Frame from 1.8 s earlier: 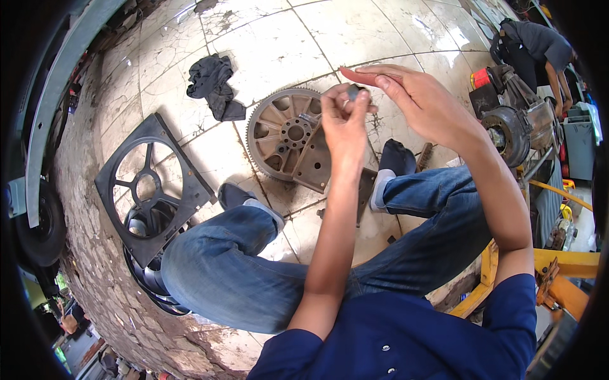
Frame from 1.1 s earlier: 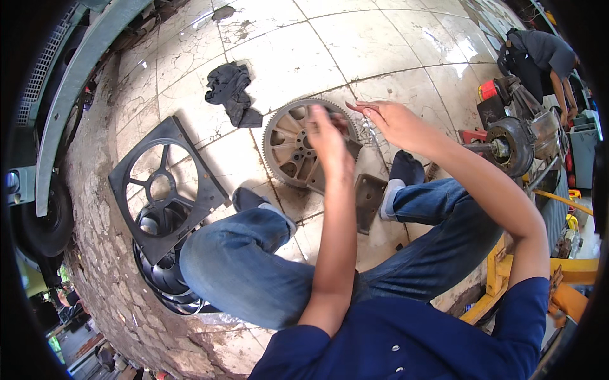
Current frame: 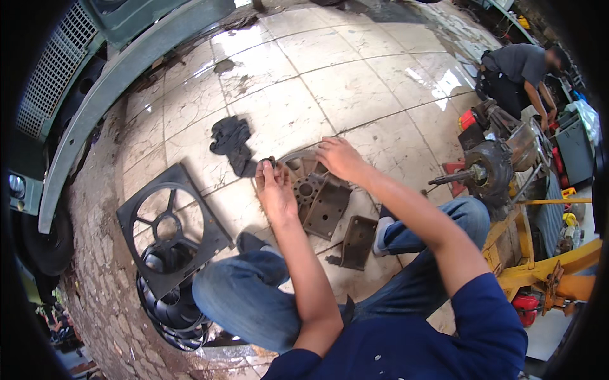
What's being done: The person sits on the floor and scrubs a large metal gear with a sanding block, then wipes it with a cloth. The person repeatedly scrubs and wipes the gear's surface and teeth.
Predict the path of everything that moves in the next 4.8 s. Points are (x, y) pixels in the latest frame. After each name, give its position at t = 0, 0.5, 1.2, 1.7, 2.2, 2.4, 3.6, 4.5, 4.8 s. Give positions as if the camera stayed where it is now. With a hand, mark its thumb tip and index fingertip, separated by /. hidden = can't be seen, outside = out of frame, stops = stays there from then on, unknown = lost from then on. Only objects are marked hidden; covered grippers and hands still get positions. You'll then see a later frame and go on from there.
red and grey sandpaper piece: (321, 148) (320, 141) (320, 136) (321, 129) (317, 135) (320, 131) (337, 150) (338, 98) (340, 95)
small dark metal bushing: (270, 163) (331, 155) (328, 153) (325, 150) (323, 154) (327, 150) (275, 196) (334, 111) (337, 110)
left hand: (264, 163)/(263, 161) (320, 154)/(331, 148) (316, 155)/(328, 149) (313, 156)/(321, 140) (310, 157)/(308, 147) (313, 155)/(314, 146) (283, 196)/(274, 188) (340, 120)/(321, 102) (344, 120)/(327, 101)
right hand: (319, 159)/(316, 151) (338, 152)/(328, 142) (341, 149)/(328, 140) (341, 155)/(325, 136) (337, 165)/(322, 145) (338, 153)/(323, 138) (353, 149)/(344, 144) (359, 118)/(344, 100) (364, 119)/(348, 97)

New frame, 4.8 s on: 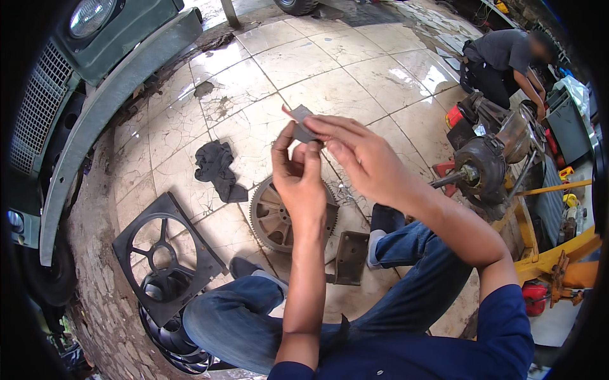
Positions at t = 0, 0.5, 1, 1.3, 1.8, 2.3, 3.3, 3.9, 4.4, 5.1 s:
red and grey sandpaper piece: (302, 120) (306, 117) (298, 120) (308, 111) (307, 115) (300, 116) (304, 190) (316, 226) (317, 223) (315, 205)
small dark metal bushing: (305, 134) (312, 138) (303, 148) (310, 133) (313, 136) (311, 136) (310, 199) (294, 227) (296, 225) (290, 225)
left hand: (312, 144)/(294, 125) (326, 151)/(307, 132) (321, 148)/(302, 130) (322, 142)/(305, 125) (322, 145)/(303, 129) (310, 143)/(299, 127) (318, 199)/(310, 200) (302, 229)/(293, 222) (302, 227)/(292, 222) (296, 227)/(291, 222)
right hand: (331, 143)/(312, 121) (327, 148)/(311, 122) (317, 156)/(305, 130) (324, 148)/(312, 124) (328, 145)/(314, 122) (330, 146)/(312, 122) (324, 192)/(317, 186) (320, 231)/(317, 225) (322, 229)/(319, 224) (326, 209)/(326, 206)

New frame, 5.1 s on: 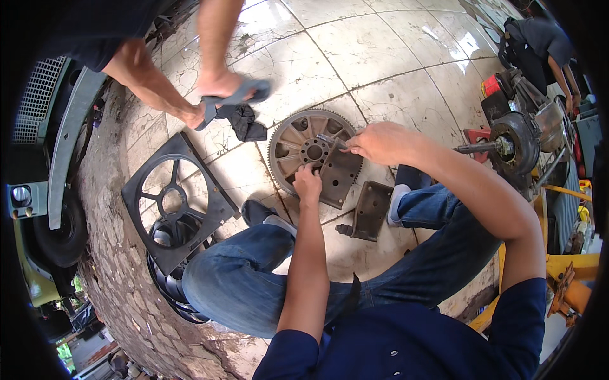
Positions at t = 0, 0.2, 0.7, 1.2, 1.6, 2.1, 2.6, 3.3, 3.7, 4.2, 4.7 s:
red and grey sandpaper piece: (344, 147) (349, 144) (388, 66) (423, 59) (436, 73) (448, 82) (371, 94) (340, 117) (349, 142) (355, 140) (358, 145)
dark plastic stool: (31, 239) (31, 239) (31, 239) (31, 239) (411, 32) (415, 53) (407, 73) stops
rusty flat metal bracket with holes: (339, 175) (339, 175) (339, 175) (339, 175) (339, 175) (339, 175) (339, 173) (352, 192) stops
left hand: (317, 170)/(313, 164) (301, 169)/(293, 167) (338, 90)/(327, 84) (309, 61)/(303, 70) (358, 55)/(345, 61) (363, 64)/(360, 72) (328, 149)/(312, 146) (343, 196)/(341, 193) (285, 169)/(265, 175) (279, 171)/(270, 176) (278, 170)/(267, 175)
right hand: (356, 153)/(356, 150) (355, 147)/(359, 147) (426, 67)/(405, 64) (440, 58)/(434, 51) (451, 69)/(447, 66) (467, 80)/(462, 83) (393, 93)/(386, 95) (342, 108)/(345, 112) (360, 134)/(357, 136) (366, 132)/(367, 142) (366, 137)/(367, 147)

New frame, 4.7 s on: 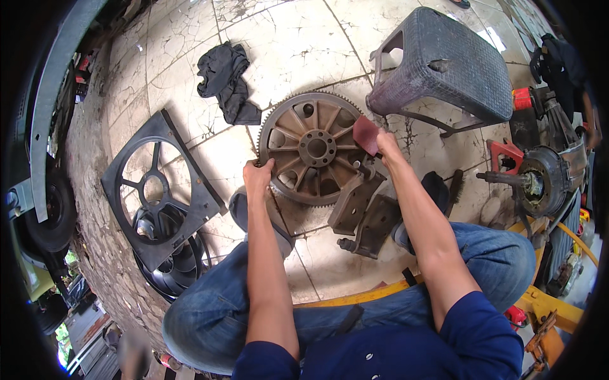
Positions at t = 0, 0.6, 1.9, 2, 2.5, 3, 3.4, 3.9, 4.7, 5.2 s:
large toothed metal flywheel: (317, 147) (282, 113) (508, 54) (499, 58) (484, 100) (482, 105) (477, 105) (470, 110) (463, 119) (459, 130)
red and grey sandpaper piece: (367, 135) (352, 104) (514, 66) (507, 72) hidden hidden hidden hidden (469, 103) hidden
dark plastic stool: (445, 71) (445, 71) (467, 85) (452, 94) (431, 102) (421, 104) (373, 28) (367, 71) (385, 73) (385, 73)
left hand: (272, 161)/(259, 164) (215, 125)/(199, 130) (436, 28)/(429, 45) (433, 36)/(422, 46) (434, 31)/(414, 42) (411, 26)/(396, 41) (286, 5)/(301, 2) (294, 117)/(304, 110) (444, 128)/(433, 123) (445, 137)/(431, 133)
right hand: (379, 129)/(377, 138) (371, 99)/(358, 104) (519, 69)/(512, 67) (513, 78)/(506, 76) (492, 80)/(481, 87) (471, 91)/(482, 93) (465, 86)/(474, 89) (449, 109)/(465, 103) (482, 101)/(479, 97) (483, 120)/(486, 130)

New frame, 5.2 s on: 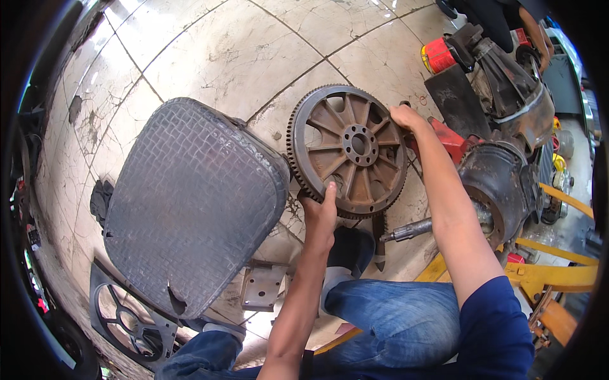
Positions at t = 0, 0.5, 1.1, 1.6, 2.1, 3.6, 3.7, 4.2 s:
large toothed metal flywheel: (354, 147) (353, 140) (393, 79) (186, 188) (172, 224) (167, 259) (166, 260) (171, 232)
red and grey sandpaper piece: hidden hidden (438, 137) hidden hidden (259, 232) (257, 233) (252, 181)
left hand: (329, 184)/(314, 179) (348, 174)/(310, 168) (427, 175)/(351, 131) (157, 355)/(121, 317) (154, 319)/(149, 304) (127, 300)/(142, 271) (133, 305)/(147, 276) (122, 306)/(107, 289)
right hand: (387, 106)/(397, 112) (368, 101)/(391, 116) (418, 42)/(408, 66) (268, 32)/(320, 51) (195, 101)/(263, 86) (170, 218)/(236, 205) (166, 228)/(234, 211) (216, 181)/(225, 141)

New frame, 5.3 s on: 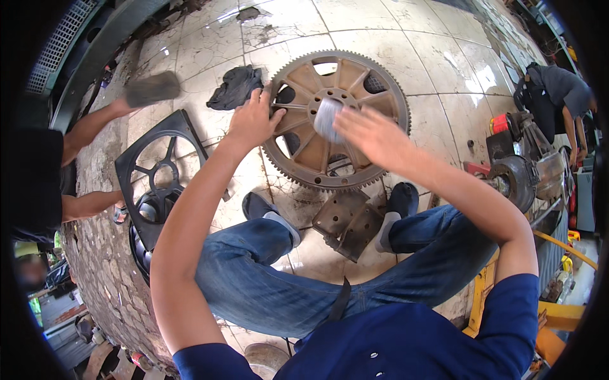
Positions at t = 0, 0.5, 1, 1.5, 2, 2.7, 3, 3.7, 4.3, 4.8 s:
red and grey sandpaper piece: (329, 120) (330, 139) (327, 114) (319, 104) (313, 95) (325, 104) (333, 100) (329, 91) (342, 91) (335, 133)
left hand: (285, 110)/(271, 80) (275, 110)/(269, 82) (272, 110)/(265, 82) (274, 110)/(265, 82) (275, 113)/(268, 80) (273, 113)/(265, 86) (279, 111)/(270, 84) (281, 105)/(271, 81) (281, 107)/(272, 81) (284, 112)/(274, 80)
right hand: (361, 134)/(343, 118) (364, 139)/(345, 124) (354, 131)/(335, 114) (336, 127)/(316, 112) (316, 122)/(303, 103) (339, 130)/(322, 112) (340, 133)/(328, 113) (331, 124)/(320, 104) (343, 126)/(331, 106) (349, 156)/(334, 135)

